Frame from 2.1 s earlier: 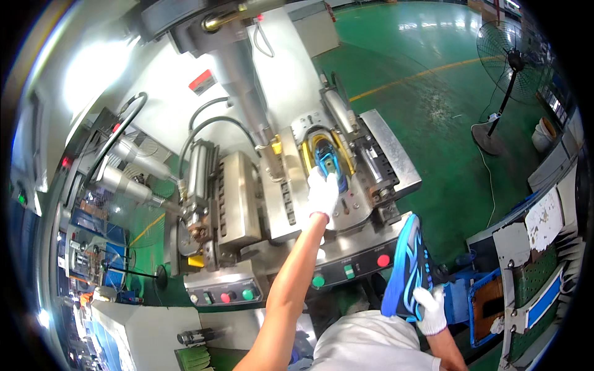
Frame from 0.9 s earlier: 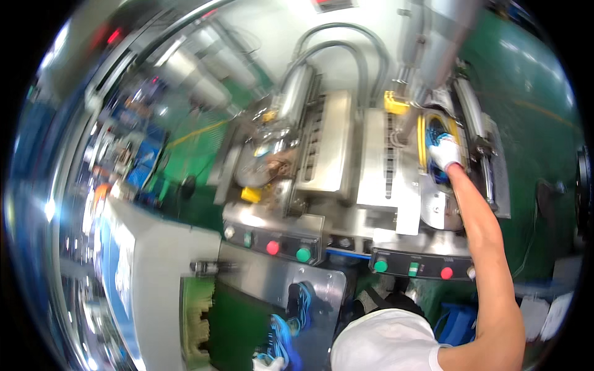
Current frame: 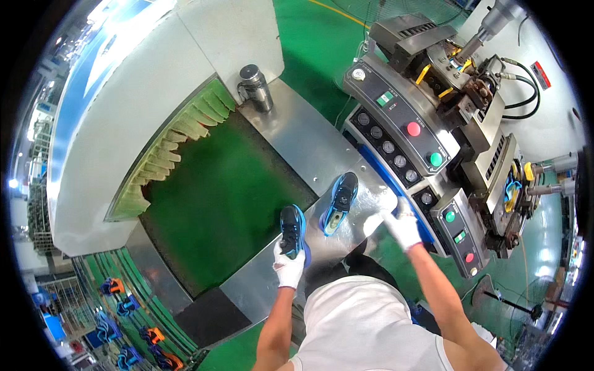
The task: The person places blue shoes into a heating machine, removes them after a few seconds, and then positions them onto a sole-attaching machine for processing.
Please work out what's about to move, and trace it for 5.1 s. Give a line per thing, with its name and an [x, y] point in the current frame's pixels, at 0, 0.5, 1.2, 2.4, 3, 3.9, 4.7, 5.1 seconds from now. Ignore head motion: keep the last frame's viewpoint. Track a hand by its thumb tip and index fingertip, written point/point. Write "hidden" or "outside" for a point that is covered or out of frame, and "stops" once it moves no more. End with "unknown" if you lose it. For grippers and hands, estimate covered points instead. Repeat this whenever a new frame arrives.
blue and black sneaker: [292, 232] [295, 213] [444, 334] hidden hidden hidden hidden hidden
blue and black sneaker: [340, 203] [348, 209] [429, 365] hidden hidden hidden hidden hidden
blue and black sneaker: hidden hidden hidden hidden hidden [191, 142] [311, 239] [441, 212]
left hand: [303, 249]/[284, 238] [288, 227]/[273, 211] [436, 333]/[452, 319] [300, 213]/[294, 206] [244, 189]/[242, 178] [188, 128]/[181, 125] [307, 253]/[305, 230] [447, 110]/[452, 87]
right hand: [386, 219]/[399, 202] [347, 215]/[350, 214] [422, 365]/[420, 364] [410, 299]/[416, 289] [348, 235]/[355, 217] [309, 197]/[315, 168] [315, 251]/[312, 227] [450, 236]/[440, 207]

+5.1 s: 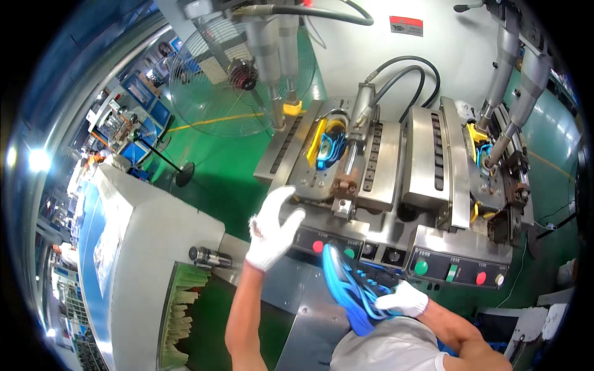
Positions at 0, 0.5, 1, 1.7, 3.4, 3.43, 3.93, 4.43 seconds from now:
blue and black sneaker: [330, 148] [320, 152] [281, 215] [314, 317] stops
blue and black sneaker: [359, 288] [423, 247] [334, 158] [326, 151] hidden hidden hidden hidden
left hand: [300, 215]/[290, 192] [330, 151]/[308, 144] [280, 230]/[257, 216] [324, 326]/[312, 322] [180, 341]/[176, 341] [180, 339]/[177, 340] [188, 306]/[185, 304] [234, 317]/[224, 313]
right hand: [374, 306]/[363, 281] [435, 277]/[429, 249] [356, 191]/[355, 182] [334, 138]/[337, 137] [335, 306]/[332, 293] [336, 306]/[333, 293] [336, 307]/[333, 293] [333, 307]/[330, 298]

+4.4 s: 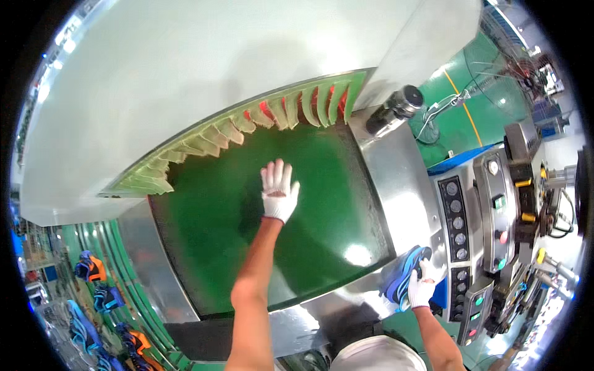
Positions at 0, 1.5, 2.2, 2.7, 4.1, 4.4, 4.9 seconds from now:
blue and black sneaker: hidden [519, 281] [511, 305] [430, 272] [424, 264] stops
left hand: [296, 183]/[289, 166] [513, 279]/[518, 262] [486, 313]/[492, 291] [416, 286]/[406, 270] [239, 100]/[231, 99] [248, 103]/[238, 99] [264, 127]/[247, 118]
right hand: [414, 273]/[420, 264] [470, 356]/[474, 350] [467, 322]/[469, 313] [434, 303]/[435, 290] [419, 291]/[432, 279] [421, 297]/[434, 287] [418, 287]/[431, 277]

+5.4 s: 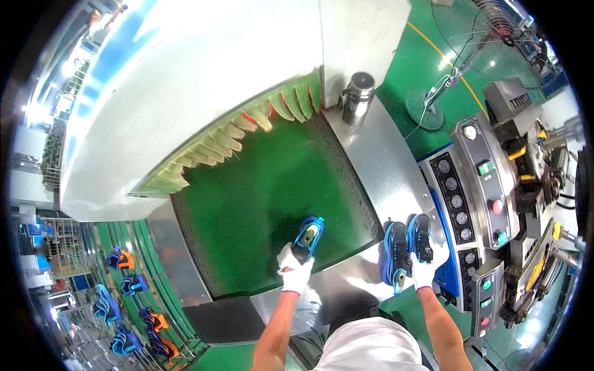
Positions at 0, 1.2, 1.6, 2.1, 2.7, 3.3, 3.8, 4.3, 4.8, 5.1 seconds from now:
blue and black sneaker: [395, 255] [395, 255] [395, 255] [395, 255] [395, 255] [395, 255] [395, 255] [388, 256] [397, 263] [428, 308]
blue and black sneaker: [546, 159] [546, 159] [546, 159] [520, 146] [505, 187] [368, 265] [362, 259] [359, 263] [365, 255] [438, 293]
blue and black sneaker: [307, 239] [506, 280] [516, 264] [504, 282] [528, 161] [494, 144] [525, 150] [525, 150] [525, 150] hidden
left hand: [310, 259]/[291, 245] [521, 213]/[532, 196] [525, 172]/[532, 164] [514, 150]/[518, 136] [468, 197]/[472, 165] [371, 270]/[356, 257] [365, 273]/[344, 264] [367, 273]/[347, 259] [355, 275]/[340, 258] [403, 298]/[406, 280]
right hand: [410, 256]/[417, 258] [507, 300]/[502, 280] [514, 287]/[513, 266] [502, 306]/[503, 293] [532, 164]/[531, 160] [511, 141]/[510, 142] [487, 213]/[502, 187] [400, 261]/[418, 235] [395, 277]/[401, 264] [426, 321]/[427, 313]

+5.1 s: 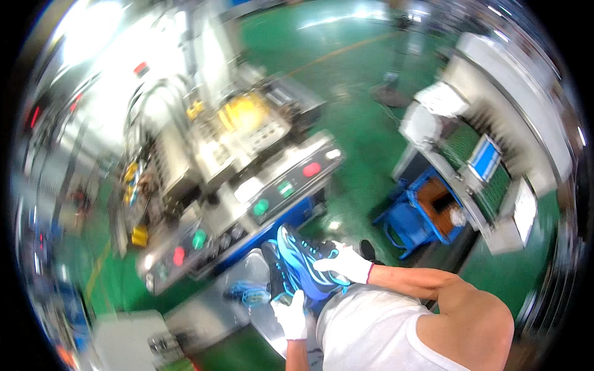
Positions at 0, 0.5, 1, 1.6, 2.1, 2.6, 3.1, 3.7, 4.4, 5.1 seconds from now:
blue and black sneaker: [308, 262] [488, 203] [507, 175] hidden hidden hidden hidden hidden hidden hidden
blue and black sneaker: [279, 274] [457, 166] [484, 127] hidden hidden hidden hidden hidden hidden hidden
blue and black sneaker: hidden hidden hidden hidden hidden hidden hidden outside [272, 359] [250, 240]
left hand: [300, 294]/[285, 293] [439, 192]/[426, 174] [479, 142]/[471, 120] outside [289, 356]/[279, 360] outside outside outside [285, 367]/[274, 368] [179, 272]/[162, 265]
right hand: [316, 268]/[320, 251] [486, 212]/[494, 210] [508, 173]/[517, 178] [370, 256]/[356, 242] [304, 299]/[292, 288] [241, 353]/[229, 351] [251, 356]/[243, 356] [252, 355]/[243, 355] [278, 361]/[257, 356] [266, 233]/[252, 232]

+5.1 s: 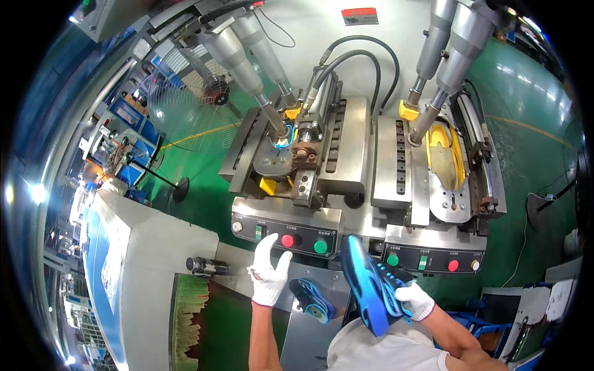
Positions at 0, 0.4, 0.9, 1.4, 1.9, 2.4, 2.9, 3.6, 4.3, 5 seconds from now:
blue and black sneaker: [285, 137] [285, 137] [285, 137] [285, 137] [285, 137] [285, 137] [300, 147] [242, 240] [293, 332] [286, 321]
blue and black sneaker: [373, 284] [411, 245] [379, 256] [376, 259] [378, 259] [380, 239] [396, 233] [296, 160] [312, 150] [303, 143]
left hand: [287, 256]/[276, 239] [300, 283]/[290, 271] [317, 305]/[311, 296] [317, 306]/[310, 295] [317, 306]/[310, 296] [275, 187]/[274, 177] [303, 145]/[285, 144] [250, 256]/[232, 254] [301, 337]/[298, 347] [303, 329]/[287, 330]
right hand: [392, 295]/[379, 276] [442, 259]/[401, 243] [407, 268]/[374, 253] [403, 274]/[373, 254] [402, 275]/[384, 255] [401, 258]/[386, 235] [414, 248]/[396, 227] [300, 157]/[301, 154] [303, 151]/[314, 144] [283, 144]/[289, 135]

